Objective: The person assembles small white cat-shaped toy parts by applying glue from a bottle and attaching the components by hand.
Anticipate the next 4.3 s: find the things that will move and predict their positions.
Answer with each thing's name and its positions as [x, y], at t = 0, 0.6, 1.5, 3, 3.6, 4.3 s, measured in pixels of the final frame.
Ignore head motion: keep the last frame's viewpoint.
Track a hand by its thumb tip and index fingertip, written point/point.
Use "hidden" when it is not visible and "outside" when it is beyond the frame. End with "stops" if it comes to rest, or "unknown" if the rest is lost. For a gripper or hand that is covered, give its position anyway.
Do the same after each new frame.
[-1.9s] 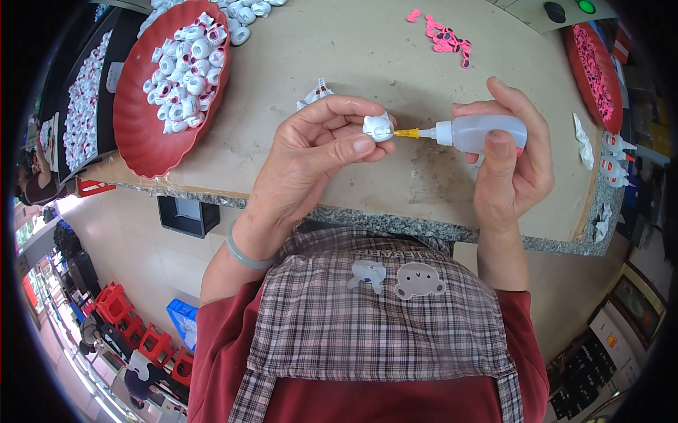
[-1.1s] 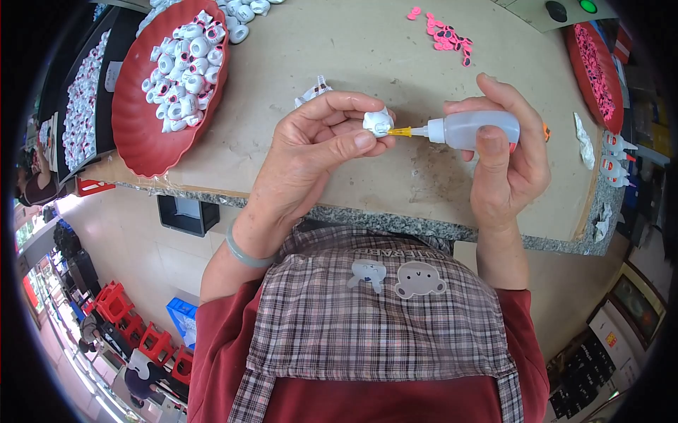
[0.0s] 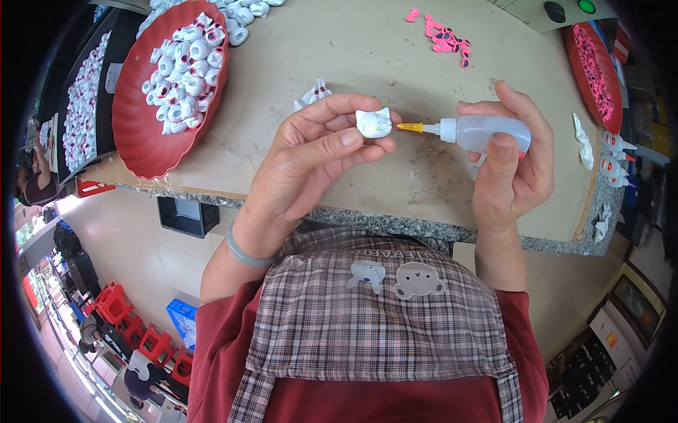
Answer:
clear glue bottle with yellow nozzle: [479, 133] [477, 131] [514, 92] [500, 110] [463, 131] [446, 147]
white cat-shaped toy head: [374, 123] [379, 124] [371, 118] [389, 130] [395, 137] [394, 140]
tiny pink toy sunglasses: hidden hidden hidden [445, 108] [405, 147] [399, 147]
left hand: [357, 132]/[376, 101] [362, 131]/[383, 102] [356, 133]/[377, 101] [376, 138]/[392, 108] [389, 151]/[401, 120] [396, 153]/[401, 127]
right hand: [502, 134]/[503, 84] [499, 126]/[499, 83] [510, 96]/[518, 69] [459, 112]/[455, 105] [418, 145]/[425, 133] [414, 146]/[426, 139]

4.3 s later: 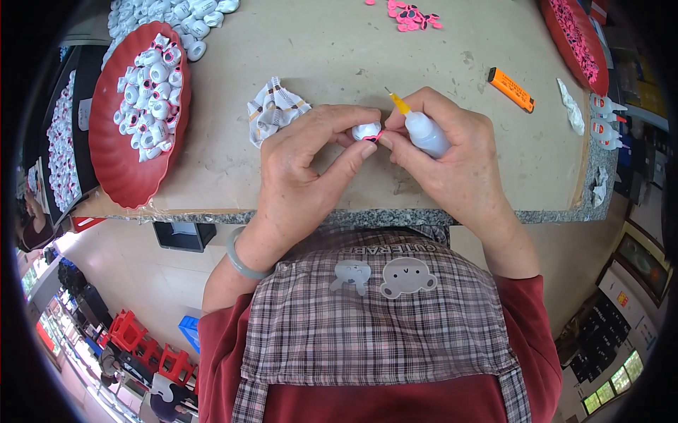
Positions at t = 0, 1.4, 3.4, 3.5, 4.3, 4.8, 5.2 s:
clear glue bottle with yellow nozzle: [424, 131] [430, 135] [444, 114] [447, 116] [446, 111] [446, 122] [440, 87]
white cat-shaped toy head: [367, 131] [364, 123] [294, 107] [266, 103] hidden hidden hidden
tiny pink toy sunglasses: [373, 139] [371, 133] [305, 111] [277, 107] hidden hidden hidden
left hand: [371, 145]/[371, 118] [361, 139]/[363, 101] [272, 125]/[287, 75] [253, 123]/[255, 72] [263, 29]/outside [264, 19]/outside [159, 69]/[157, 56]
right hand: [389, 135]/[400, 125] [385, 138]/[386, 109] [411, 111]/[399, 95] [413, 110]/[401, 95] [413, 109]/[403, 93] [410, 121]/[400, 106] [416, 81]/[404, 69]

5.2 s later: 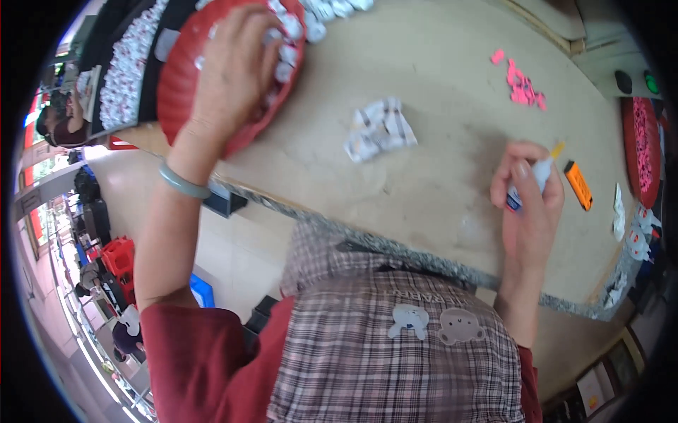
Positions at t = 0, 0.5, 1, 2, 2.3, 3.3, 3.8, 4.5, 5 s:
clear glue bottle with yellow nozzle: [536, 178] [530, 204] [526, 216] [532, 200] [549, 207] [550, 226] [544, 224] stops
white cat-shaped toy head: hidden hidden outside [472, 136] [473, 164] [466, 184] [465, 182] [468, 186] [465, 181]
left hand: [277, 35]/[280, 20] [270, 29]/[281, 1] outside [450, 139]/[480, 104] [452, 166]/[480, 133] [454, 196]/[475, 163] [455, 195]/[474, 162] [458, 193]/[476, 167] [457, 192]/[472, 163]
right hand: [520, 165]/[513, 148] [503, 192]/[502, 177] [497, 203]/[500, 190] [533, 199]/[539, 171] [546, 209]/[555, 177] [566, 233]/[582, 183] [556, 227]/[574, 182] [555, 223]/[573, 179] [549, 231]/[574, 188]

